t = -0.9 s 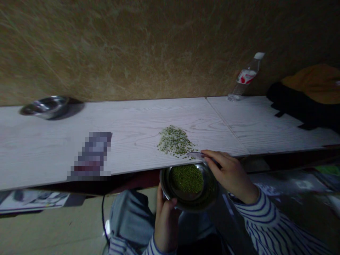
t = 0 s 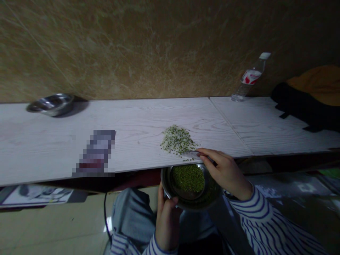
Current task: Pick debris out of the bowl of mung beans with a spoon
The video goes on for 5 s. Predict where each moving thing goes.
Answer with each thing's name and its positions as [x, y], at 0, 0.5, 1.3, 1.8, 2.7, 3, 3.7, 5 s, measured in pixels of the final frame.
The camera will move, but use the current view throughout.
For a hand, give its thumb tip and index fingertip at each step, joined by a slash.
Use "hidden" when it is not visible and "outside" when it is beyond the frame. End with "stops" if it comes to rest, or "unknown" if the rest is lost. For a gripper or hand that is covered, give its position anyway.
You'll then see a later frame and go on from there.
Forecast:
clear plastic spoon: [194, 154] [188, 154] [191, 151] [188, 151] [183, 163] [184, 152] [179, 133] [191, 149]
left hand: [175, 196]/[167, 175] [173, 195]/[166, 174] [172, 196]/[165, 174] [171, 195]/[165, 174] [168, 194]/[158, 174] [170, 194]/[163, 173] [168, 195]/[161, 175] [171, 194]/[162, 175]
right hand: [203, 156]/[195, 150] [198, 156]/[189, 150] [200, 153]/[192, 147] [197, 153]/[189, 147] [193, 161]/[185, 157] [194, 152]/[186, 148] [186, 134]/[180, 133] [202, 152]/[194, 150]

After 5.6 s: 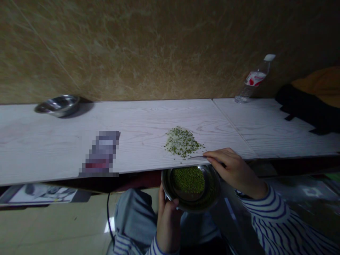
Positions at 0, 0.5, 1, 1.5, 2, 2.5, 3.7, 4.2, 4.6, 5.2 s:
clear plastic spoon: [200, 158] [199, 152] [193, 155] [191, 156] [193, 158] [189, 161] [187, 153] [194, 156] [196, 156] [191, 158]
right hand: [210, 158]/[202, 156] [207, 153]/[200, 149] [203, 156]/[196, 153] [200, 157]/[192, 153] [203, 158]/[196, 155] [199, 161]/[191, 157] [196, 155]/[187, 151] [203, 158]/[195, 154] [205, 157]/[199, 153] [201, 159]/[194, 155]

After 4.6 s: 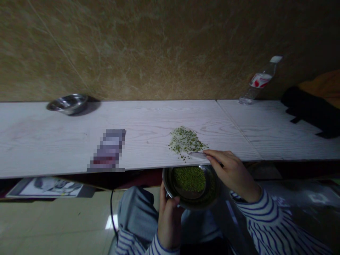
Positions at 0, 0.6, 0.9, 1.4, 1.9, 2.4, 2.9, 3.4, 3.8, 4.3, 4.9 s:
clear plastic spoon: [200, 155] [195, 157] [194, 160] [197, 156] [188, 156] [194, 145] [193, 150] [192, 156] [198, 159] [200, 151] [193, 158]
right hand: [209, 157]/[203, 153] [205, 159]/[198, 154] [204, 161]/[197, 157] [206, 159]/[199, 154] [196, 157]/[188, 153] [201, 147]/[195, 142] [203, 152]/[194, 147] [203, 157]/[195, 153] [208, 161]/[200, 156] [208, 154]/[201, 148] [203, 159]/[195, 155]

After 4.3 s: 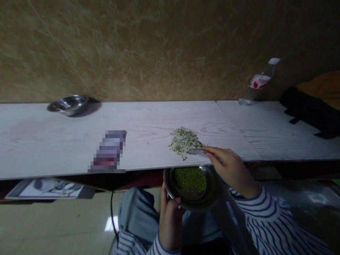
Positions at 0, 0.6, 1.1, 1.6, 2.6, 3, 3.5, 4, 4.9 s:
steel bowl of green mung beans: [192, 188] [191, 187] [191, 188] [191, 188] [195, 187] [200, 187] [202, 188] [203, 189] [204, 189]
clear plastic spoon: [200, 152] [194, 158] [192, 161] [190, 159] [198, 140] [210, 137] [209, 144] [215, 149] [218, 156]
left hand: [177, 196]/[169, 175] [177, 197]/[168, 175] [176, 196]/[166, 176] [176, 195]/[167, 175] [179, 195]/[169, 175] [184, 195]/[175, 175] [186, 195]/[176, 178] [189, 197]/[178, 178] [190, 198]/[179, 177]
right hand: [208, 154]/[201, 148] [203, 159]/[195, 155] [202, 162]/[193, 158] [201, 161]/[192, 157] [206, 141]/[198, 137] [219, 140]/[212, 135] [215, 148]/[209, 142] [224, 154]/[217, 147] [228, 159]/[220, 153]

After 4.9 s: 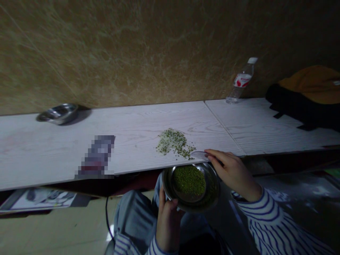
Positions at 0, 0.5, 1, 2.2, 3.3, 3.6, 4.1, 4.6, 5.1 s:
clear plastic spoon: [201, 154] [197, 155] [194, 161] [193, 156] [191, 152] [189, 152] [192, 149] [188, 150] [185, 149]
right hand: [210, 156]/[203, 151] [206, 156]/[198, 152] [204, 160]/[196, 157] [203, 158]/[195, 153] [199, 154]/[193, 149] [198, 155]/[192, 150] [199, 151]/[193, 146] [196, 151]/[189, 146] [192, 151]/[185, 145]

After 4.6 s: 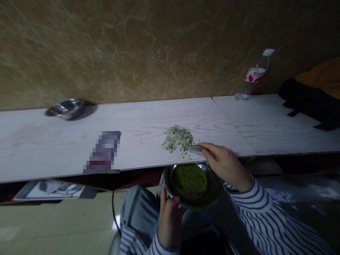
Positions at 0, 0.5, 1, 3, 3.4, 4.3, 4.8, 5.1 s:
steel bowl of green mung beans: [192, 186] [191, 185] [188, 185] [185, 190] [189, 191] stops
clear plastic spoon: [196, 148] [193, 147] [188, 151] [214, 147] [215, 143] [188, 139] [203, 126] [205, 124]
left hand: [177, 195]/[167, 175] [176, 195]/[167, 175] [173, 194]/[166, 175] [168, 200]/[164, 181] [172, 202]/[166, 185] stops
right hand: [204, 150]/[197, 144] [200, 149]/[193, 144] [197, 150]/[188, 147] [223, 149]/[218, 143] [224, 145]/[219, 139] [194, 136]/[189, 137] [209, 126]/[203, 123] [211, 124]/[206, 120]

